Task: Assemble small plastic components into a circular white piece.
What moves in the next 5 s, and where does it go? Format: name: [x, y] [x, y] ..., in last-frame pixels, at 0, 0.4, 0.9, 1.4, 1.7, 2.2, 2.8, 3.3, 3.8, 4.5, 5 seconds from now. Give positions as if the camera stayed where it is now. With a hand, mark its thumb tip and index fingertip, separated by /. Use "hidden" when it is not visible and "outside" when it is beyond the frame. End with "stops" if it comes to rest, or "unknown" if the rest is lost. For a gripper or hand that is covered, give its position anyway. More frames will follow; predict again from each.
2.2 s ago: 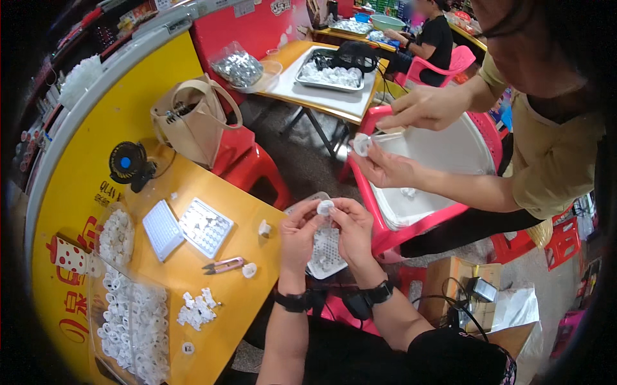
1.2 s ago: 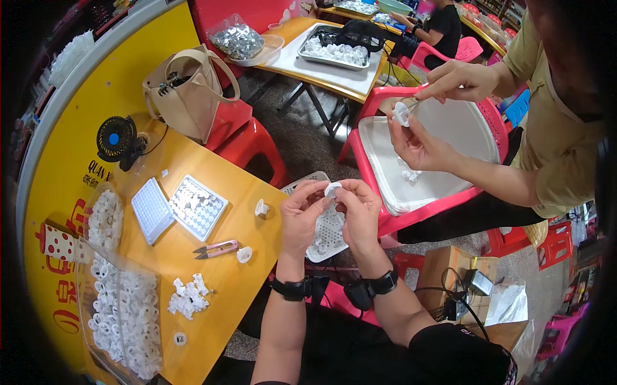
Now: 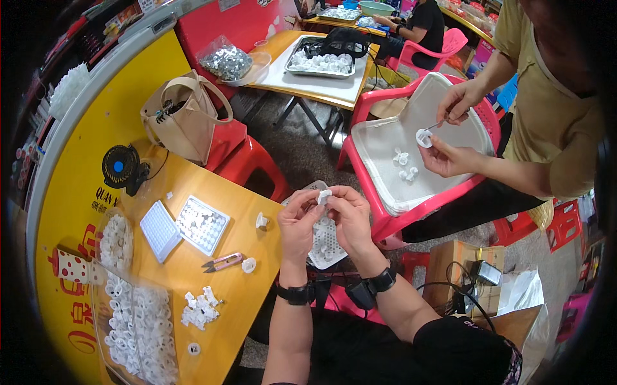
circular white plastic piece: [324, 196] [324, 195] [323, 196] [323, 197] [323, 196] [323, 195] [324, 197] [324, 196] [325, 196] [323, 202] [292, 246]
left hand: [324, 208]/[320, 192] [324, 209]/[319, 192] [322, 208]/[318, 193] [322, 208]/[318, 193] [321, 208]/[317, 193] [322, 208]/[317, 193] [322, 207]/[319, 192] [322, 209]/[316, 193] [323, 209]/[318, 192] [325, 212]/[318, 194] [298, 254]/[294, 233]
right hand: [331, 198]/[328, 190] [330, 198]/[329, 190] [329, 198]/[329, 191] [329, 200]/[327, 191] [327, 199]/[327, 192] [327, 200]/[326, 192] [330, 203]/[326, 195] [328, 202]/[326, 192] [330, 201]/[327, 193] [332, 204]/[328, 194] [350, 229]/[342, 223]

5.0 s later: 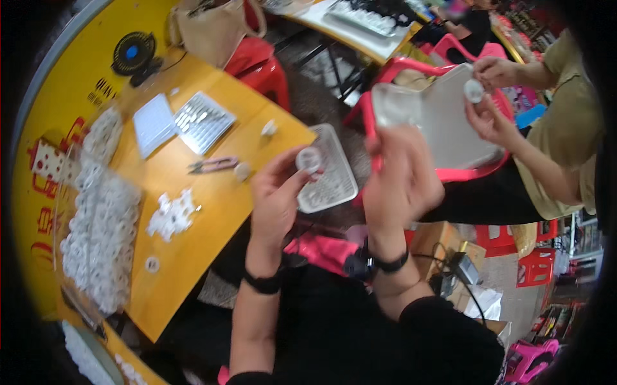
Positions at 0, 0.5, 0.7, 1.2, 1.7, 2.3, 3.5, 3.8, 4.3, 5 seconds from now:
circular white plastic piece: [308, 160] [313, 154] [305, 156] [191, 255] [241, 203] [226, 197] [257, 163] [253, 172] [258, 173] [260, 177]
left hand: [313, 170]/[315, 146] [309, 161]/[311, 134] [297, 168]/[299, 141] [176, 267]/[181, 237] [234, 211]/[237, 188] [225, 192]/[223, 175] [240, 171]/[242, 152] [244, 177]/[249, 160] [251, 177]/[252, 161] [253, 183]/[253, 169]
right hand: [395, 141]/[388, 133] [310, 255]/[321, 238] [299, 250]/[304, 238] [260, 190]/[263, 165] [283, 189]/[283, 173] [250, 192]/[239, 176] [492, 95]/[493, 89] [389, 140]/[382, 130] [288, 195]/[282, 173] [285, 198]/[284, 188]

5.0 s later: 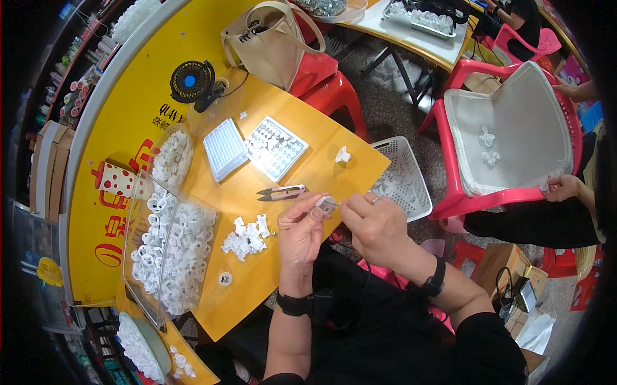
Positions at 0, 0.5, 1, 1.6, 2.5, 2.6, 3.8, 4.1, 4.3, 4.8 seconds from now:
circular white plastic piece: [326, 205] [324, 192] [316, 188] [313, 186] [330, 183] [332, 183] [325, 197] stops
thin metal pick tool: [335, 204] [343, 236] [400, 198] [490, 121] [421, 168] [421, 167] [340, 201] [337, 202] [333, 202] [341, 230]
left hand: [319, 210]/[319, 196] [316, 197]/[316, 182] [311, 192]/[311, 178] [302, 185]/[306, 177] [316, 190]/[317, 179] [323, 188]/[323, 177] [314, 200]/[318, 187] [313, 202]/[316, 188] [314, 202]/[317, 190] [309, 200]/[314, 188]
right hand: [350, 226]/[349, 216] [359, 252]/[358, 246] [522, 171]/[542, 169] [494, 145]/[498, 129] [419, 181]/[418, 173] [423, 181]/[422, 173] [360, 225]/[351, 199] [356, 228]/[350, 203] [350, 227]/[347, 205] [364, 252]/[360, 230]

